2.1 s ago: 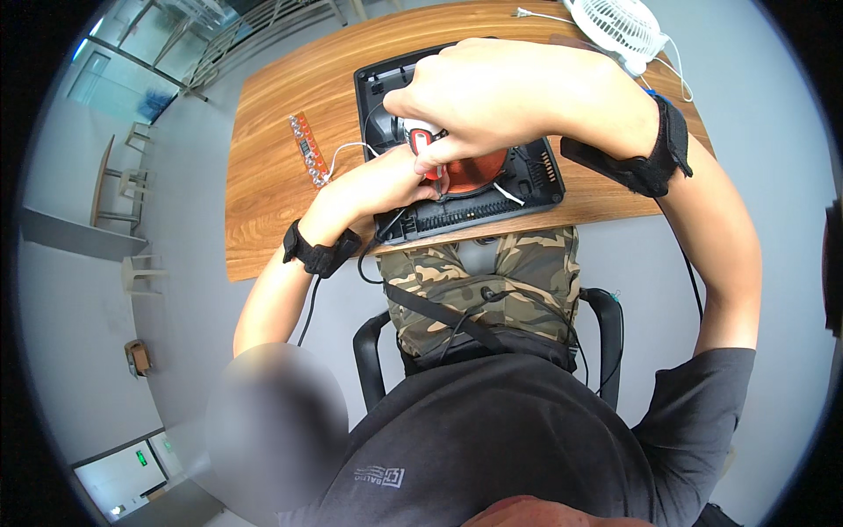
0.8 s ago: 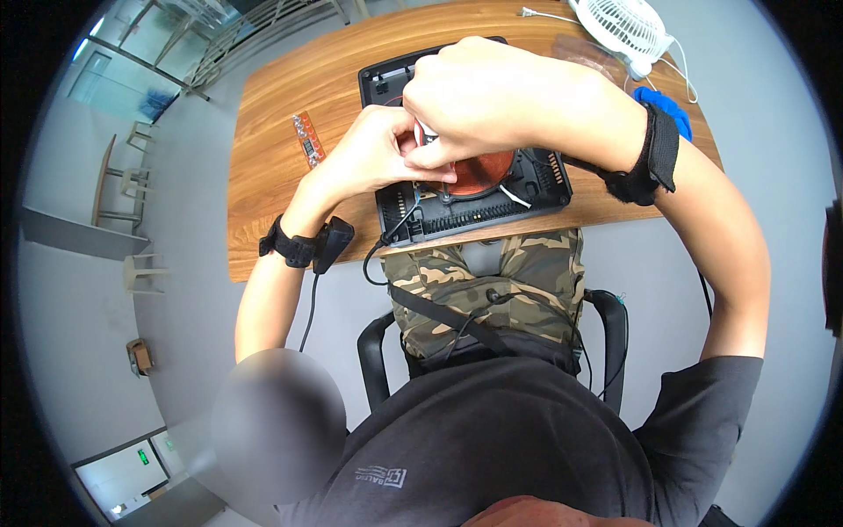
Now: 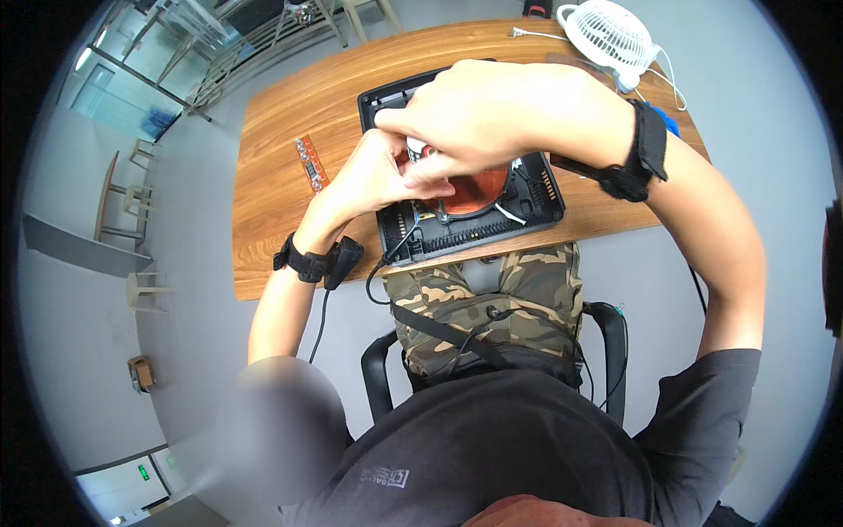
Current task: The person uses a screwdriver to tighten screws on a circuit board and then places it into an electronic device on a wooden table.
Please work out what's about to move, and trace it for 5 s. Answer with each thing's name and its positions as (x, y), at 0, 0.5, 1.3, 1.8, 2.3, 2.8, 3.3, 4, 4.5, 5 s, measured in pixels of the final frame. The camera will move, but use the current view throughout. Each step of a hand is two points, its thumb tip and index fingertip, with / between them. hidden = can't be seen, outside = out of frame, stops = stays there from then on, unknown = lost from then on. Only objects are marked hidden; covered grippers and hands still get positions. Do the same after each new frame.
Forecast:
screwdriver with stars-and-stripes handle: (419, 154) (425, 141) (424, 152) (411, 157) (397, 158) (412, 157) (409, 167) (418, 161) (408, 162) (409, 158)
left hand: (449, 190)/(442, 155) (443, 185)/(428, 163) (446, 194)/(431, 170) (442, 191)/(431, 159) (435, 198)/(431, 163) (439, 187)/(416, 176) (437, 198)/(430, 168) (433, 194)/(421, 173) (436, 200)/(429, 160) (444, 196)/(426, 178)
right hand: (416, 165)/(417, 139) (411, 166)/(446, 131) (423, 167)/(435, 137) (418, 167)/(432, 154) (400, 167)/(425, 154) (415, 167)/(411, 143) (403, 178)/(420, 149) (429, 162)/(411, 139) (412, 168)/(420, 143) (416, 163)/(436, 143)

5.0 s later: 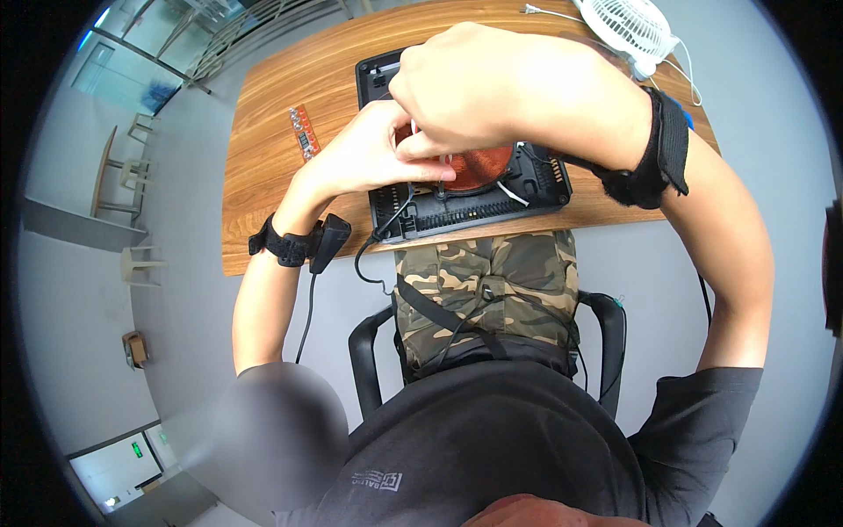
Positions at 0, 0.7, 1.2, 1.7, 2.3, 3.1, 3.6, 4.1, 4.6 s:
screwdriver with stars-and-stripes handle: (414, 130) (420, 130) (416, 135) (428, 139) (418, 136) (430, 142) (422, 132) (565, 77) (652, 105)
left hand: (449, 172)/(431, 152) (447, 167)/(440, 135) (453, 177)/(443, 138) (447, 175)/(424, 143) (444, 173)/(426, 148) (422, 171)/(413, 162) (420, 154)/(417, 152) (463, 123)/(455, 121) (547, 133)/(543, 129)
right hand: (421, 136)/(443, 116) (423, 138)/(444, 116) (418, 142)/(433, 121) (433, 144)/(424, 119) (419, 150)/(445, 124) (430, 165)/(433, 125) (428, 154)/(434, 108) (556, 87)/(567, 52) (642, 104)/(653, 81)

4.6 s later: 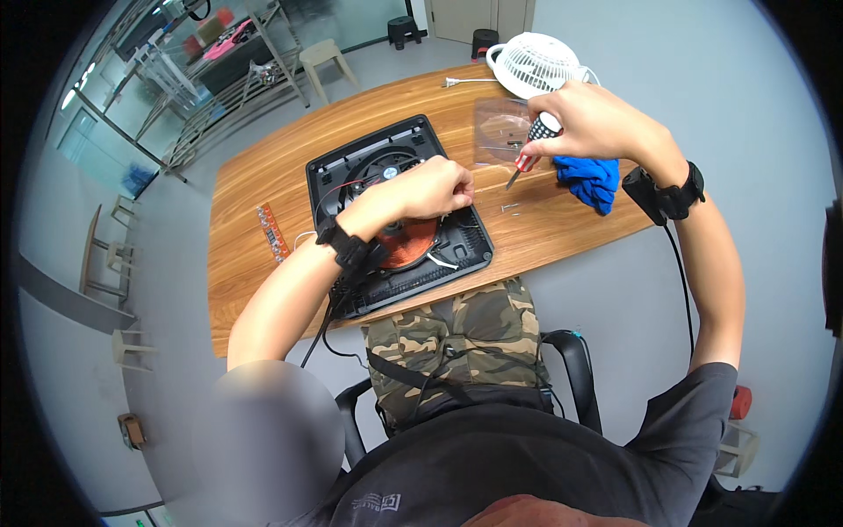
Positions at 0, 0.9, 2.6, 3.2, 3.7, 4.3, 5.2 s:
screwdriver with stars-and-stripes handle: (532, 149) (508, 146) (537, 206) stops
orange display circuit board: (274, 235) (274, 235) (274, 235) (274, 235) (274, 235) (264, 228) (347, 135)
left hand: (463, 199)/(461, 196) (277, 206)/(268, 208) (379, 210)/(365, 208) (311, 210)/(304, 216) (298, 234)/(273, 244) (286, 240)/(273, 239) (341, 172)/(333, 157)
right hand: (529, 150)/(540, 124) (513, 143)/(525, 116) (542, 220)/(557, 217) (538, 206)/(567, 210) (479, 160)/(506, 156) (450, 154)/(470, 141) (429, 142)/(420, 116)

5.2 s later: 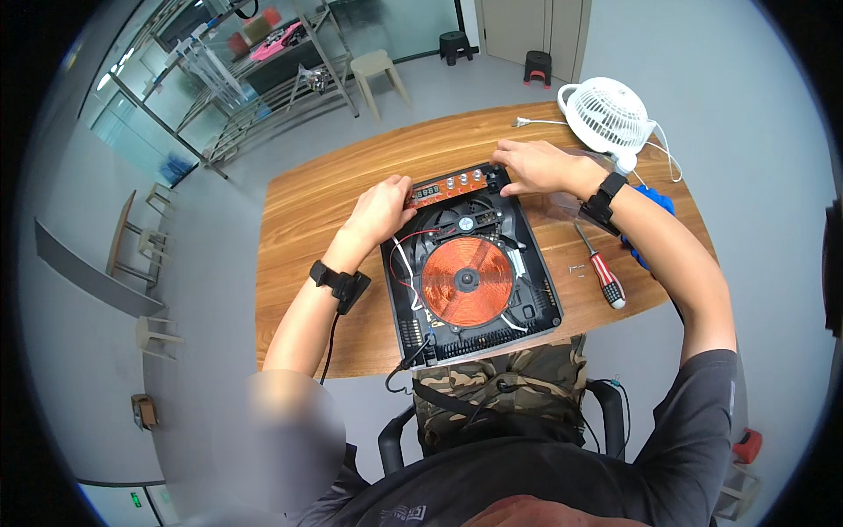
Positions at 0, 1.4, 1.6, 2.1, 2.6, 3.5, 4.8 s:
left hand: (413, 211)/(406, 195) (425, 210)/(421, 195) (422, 211)/(422, 195) (381, 220)/(390, 202) (398, 224)/(393, 204) (399, 225)/(392, 205) (395, 226)/(388, 210)

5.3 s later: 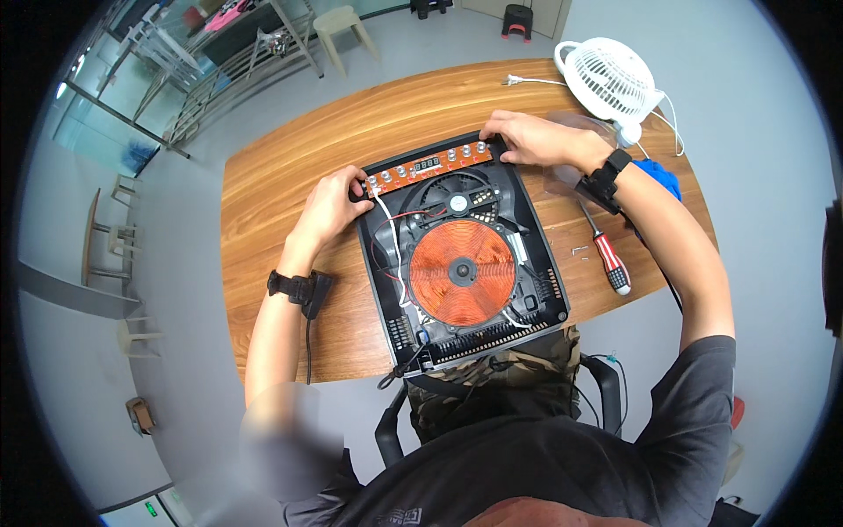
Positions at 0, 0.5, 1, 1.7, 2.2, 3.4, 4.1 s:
screwdriver with stars-and-stripes handle: (607, 253) (607, 253) (608, 252) (602, 242) (616, 168) (413, 137) (428, 128)
left hand: (369, 204)/(362, 180) (420, 177)/(416, 162) (537, 217)/(537, 210) (542, 209)/(539, 207) (484, 154)/(482, 149) (359, 168)/(363, 159) (374, 166)/(378, 158)
right hand: (505, 158)/(489, 140) (591, 212)/(603, 205) (599, 265)/(622, 253) (595, 260)/(610, 249) (617, 181)/(628, 174) (443, 138)/(448, 116) (454, 128)/(456, 107)

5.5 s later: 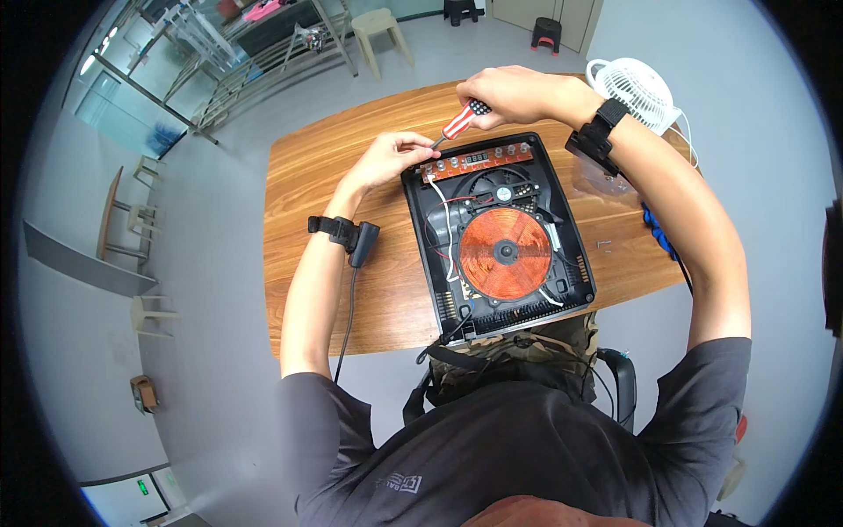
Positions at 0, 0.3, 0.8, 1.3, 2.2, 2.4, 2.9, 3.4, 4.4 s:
screwdriver with stars-and-stripes handle: (460, 123) (445, 123) (434, 125) (433, 126) (428, 129) (425, 128) (419, 132) (409, 127) (412, 121)
left hand: (432, 154)/(435, 148) (430, 155)/(430, 147) (428, 154)/(427, 144) (428, 154)/(427, 145) (427, 156)/(426, 150) (425, 155)/(425, 149) (423, 153)/(422, 142) (425, 142)/(413, 132) (434, 133)/(424, 125)
right hand: (476, 122)/(478, 105) (459, 122)/(455, 103) (443, 123)/(434, 102) (441, 123)/(432, 102) (436, 127)/(427, 104) (429, 122)/(414, 100) (417, 126)/(414, 105) (406, 127)/(403, 102) (404, 117)/(408, 102)

